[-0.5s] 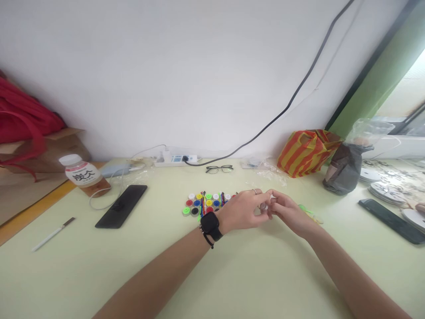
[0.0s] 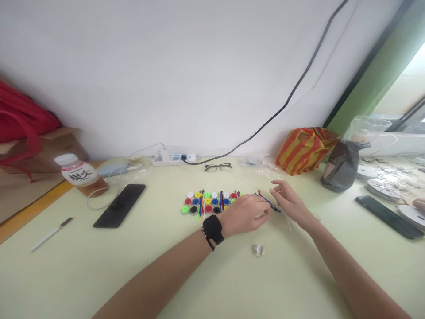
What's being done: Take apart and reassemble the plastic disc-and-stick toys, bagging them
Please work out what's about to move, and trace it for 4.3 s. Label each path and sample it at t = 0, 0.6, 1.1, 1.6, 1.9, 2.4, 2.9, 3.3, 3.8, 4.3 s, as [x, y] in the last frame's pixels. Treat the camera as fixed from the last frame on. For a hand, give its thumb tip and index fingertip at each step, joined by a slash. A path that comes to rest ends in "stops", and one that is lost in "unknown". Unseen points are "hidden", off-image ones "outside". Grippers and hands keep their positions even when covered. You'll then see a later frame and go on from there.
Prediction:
white plastic stick: [289, 222] [289, 222] [284, 219] [271, 201] [266, 198] [264, 202] [263, 206] hidden hidden hidden
green disc-and-stick toy: [301, 208] [301, 208] [301, 208] [301, 208] [301, 208] [301, 208] [296, 205] [278, 193] [266, 202] [265, 206]
blue plastic stick: [272, 206] [272, 206] [272, 206] [272, 206] [265, 201] [261, 200] [266, 208] [266, 208] hidden hidden
left hand: [268, 217]/[267, 219] [256, 251]/[259, 255] [255, 229]/[264, 235] [260, 231]/[261, 228] [264, 228]/[265, 215] [253, 206]/[249, 205] [256, 207]/[255, 203] [259, 204]/[263, 192] [263, 202]/[269, 198] [265, 211]/[267, 210]
right hand: [270, 190]/[270, 184] [272, 199]/[274, 202] [283, 215]/[285, 217] [279, 204]/[281, 207] [268, 202]/[269, 199] [264, 206]/[261, 204] [296, 203]/[297, 200] [273, 194]/[280, 194] [268, 196]/[266, 202] [265, 206]/[265, 207]

